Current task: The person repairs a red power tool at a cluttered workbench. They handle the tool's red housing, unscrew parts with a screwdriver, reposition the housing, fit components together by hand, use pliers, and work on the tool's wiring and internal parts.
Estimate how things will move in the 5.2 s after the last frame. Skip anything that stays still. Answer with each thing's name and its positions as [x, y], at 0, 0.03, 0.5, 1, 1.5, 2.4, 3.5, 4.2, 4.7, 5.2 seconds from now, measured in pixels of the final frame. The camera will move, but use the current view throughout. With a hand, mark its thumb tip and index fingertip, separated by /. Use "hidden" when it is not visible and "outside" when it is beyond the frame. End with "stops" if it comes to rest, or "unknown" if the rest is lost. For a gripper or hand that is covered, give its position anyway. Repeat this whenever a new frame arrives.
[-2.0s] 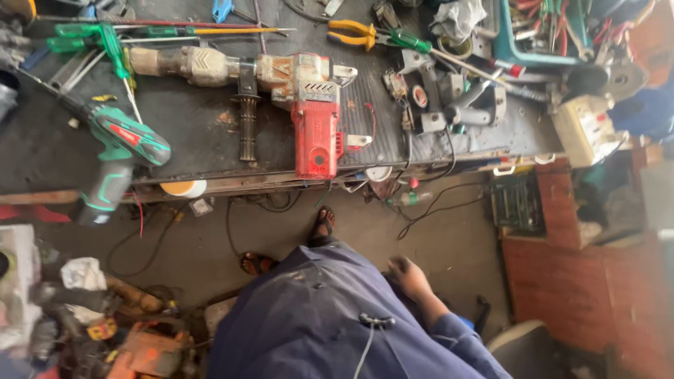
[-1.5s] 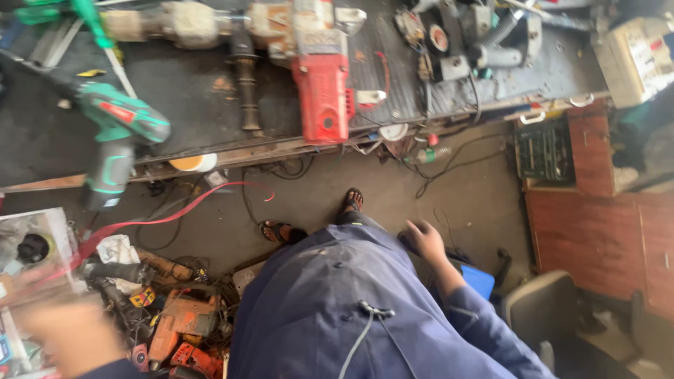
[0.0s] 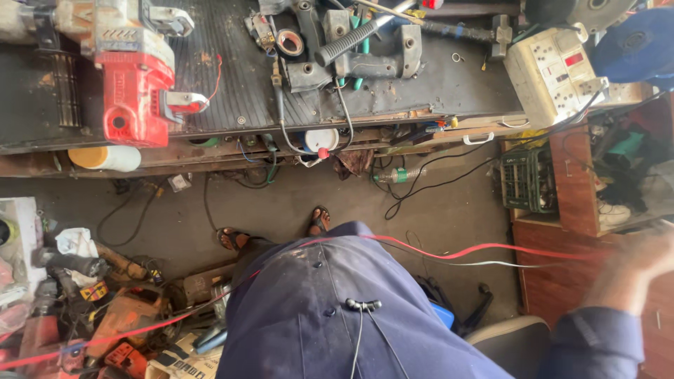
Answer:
red and black test cord with plug: [363, 238] [339, 231] [333, 213] [334, 220] [322, 214] [267, 203] [194, 177] [203, 161] [207, 165] [214, 163]
left hand: [31, 277]/[16, 282] [31, 277]/[16, 282] [322, 235]/[332, 220] [311, 223]/[314, 240] [159, 224]/[171, 228] [210, 251]/[202, 245] [160, 206]/[156, 186] [169, 163]/[165, 142] [166, 170]/[162, 151] [182, 175]/[179, 156]
right hand: [667, 232]/[663, 231] [657, 221]/[654, 220] [351, 236]/[345, 239] [403, 169]/[384, 169] [560, 55]/[569, 47] [491, 54]/[509, 37] [271, 196]/[264, 191] [231, 28]/[239, 27] [236, 32]/[247, 34] [244, 31]/[253, 31]

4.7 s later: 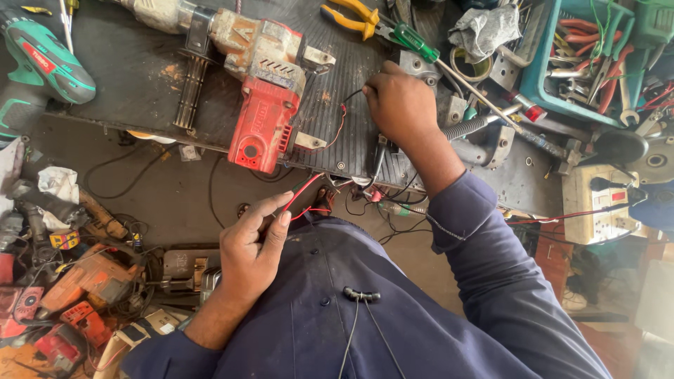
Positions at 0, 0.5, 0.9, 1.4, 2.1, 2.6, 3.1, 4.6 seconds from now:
red and black test cord with plug: [310, 210] [319, 210] [314, 209] [313, 209] [397, 214] [487, 235] [440, 217] [85, 246]
left hand: [286, 214]/[286, 194] [305, 228]/[308, 209] [299, 225]/[300, 205] [300, 225]/[301, 206] [381, 237]/[383, 231] [453, 222]/[450, 221] [441, 235]/[438, 224] unknown
right hand: [366, 89]/[372, 91] [373, 90]/[378, 91] [371, 90]/[377, 90] [363, 87]/[369, 90] [449, 216]/[444, 219] [553, 243]/[546, 244] [592, 196]/[600, 192] [222, 219]/[224, 209]

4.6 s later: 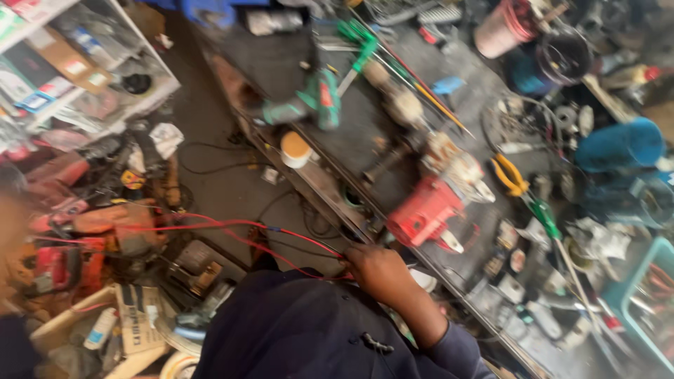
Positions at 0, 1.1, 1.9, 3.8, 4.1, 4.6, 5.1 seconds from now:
red and black test cord with plug: [247, 224] [210, 107] [205, 130] [233, 81] [233, 81] hidden hidden
short thin red lead wire of the power tool: [468, 249] [468, 249] [468, 249] [468, 249] [468, 249] [468, 249] [447, 272]
right hand: [343, 265]/[346, 257] [225, 108]/[212, 114] [210, 113]/[215, 107] unknown

